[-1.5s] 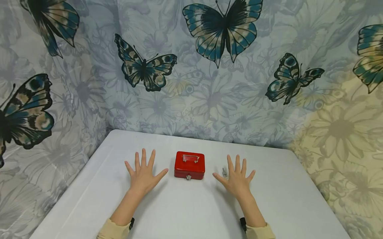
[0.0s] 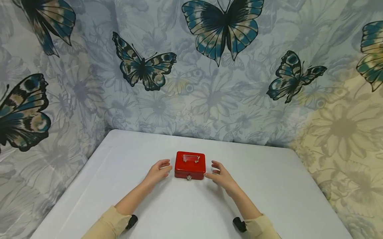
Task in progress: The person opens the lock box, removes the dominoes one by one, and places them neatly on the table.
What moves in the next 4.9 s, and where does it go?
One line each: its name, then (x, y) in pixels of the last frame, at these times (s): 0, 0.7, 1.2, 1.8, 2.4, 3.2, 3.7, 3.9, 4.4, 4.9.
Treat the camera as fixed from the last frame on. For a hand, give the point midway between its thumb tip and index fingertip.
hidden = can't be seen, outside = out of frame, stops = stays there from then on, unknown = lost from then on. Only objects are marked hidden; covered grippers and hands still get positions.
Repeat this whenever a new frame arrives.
left hand: (175, 164) (182, 163) (182, 164) (184, 167) (183, 168) (183, 168) (182, 166) (183, 165) (183, 163) (183, 162)
right hand: (213, 168) (207, 168) (206, 168) (206, 169) (206, 171) (205, 172) (205, 172) (205, 172) (206, 170) (205, 163)

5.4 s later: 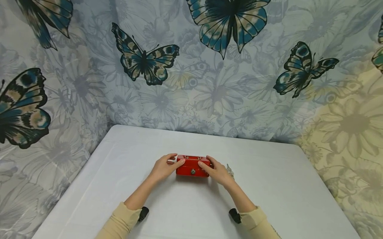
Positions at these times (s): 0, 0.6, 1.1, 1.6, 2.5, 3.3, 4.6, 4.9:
right hand: (208, 160) (208, 160) (209, 161) (217, 168) (236, 172) (236, 172) (233, 172) (232, 171)

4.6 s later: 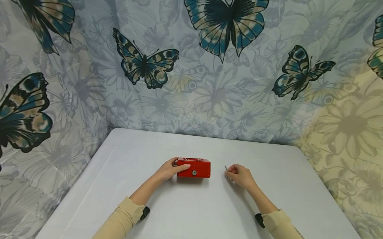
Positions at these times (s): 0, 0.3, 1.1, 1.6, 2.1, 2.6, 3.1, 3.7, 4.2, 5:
small silver keys on a ring: (227, 171) (224, 172) (217, 168) (208, 173) (201, 176) (199, 177) (196, 177) stops
right hand: (233, 174) (232, 173) (223, 170) (214, 175) (208, 179) (207, 180) (204, 179) (201, 176) stops

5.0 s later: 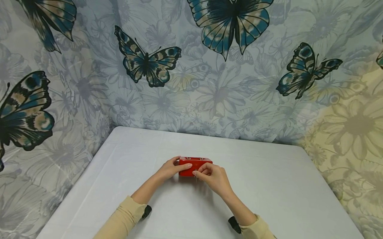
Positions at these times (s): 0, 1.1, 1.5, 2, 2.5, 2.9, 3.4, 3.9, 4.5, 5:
right hand: (202, 175) (201, 175) (202, 176) (202, 177) (202, 178) (202, 178) (202, 178) (202, 178) (204, 178) (215, 173)

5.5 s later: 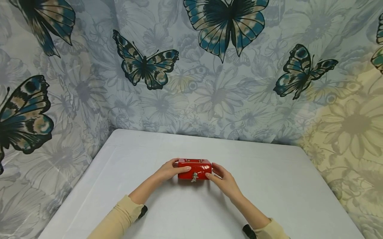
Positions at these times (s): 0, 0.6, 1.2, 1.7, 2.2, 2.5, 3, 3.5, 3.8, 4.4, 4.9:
red metal lock box: (194, 169) (195, 171) (194, 174) stops
small silver keys on a ring: (194, 177) (194, 181) (194, 186) (192, 191) (192, 196) (191, 196) (192, 195) stops
left hand: (189, 164) (189, 166) (190, 170) (190, 173) (191, 177) (191, 178) (191, 176) (191, 173) (188, 174) stops
right hand: (214, 169) (213, 172) (212, 175) (212, 179) (212, 182) (212, 183) (211, 182) (211, 180) (211, 175) (207, 174) (207, 175)

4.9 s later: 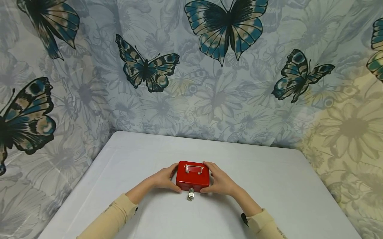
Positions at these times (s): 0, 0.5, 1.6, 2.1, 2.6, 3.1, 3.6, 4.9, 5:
right hand: (206, 176) (207, 176) (208, 164) (212, 158) (211, 152) (213, 152) (214, 152) (219, 157) (219, 159)

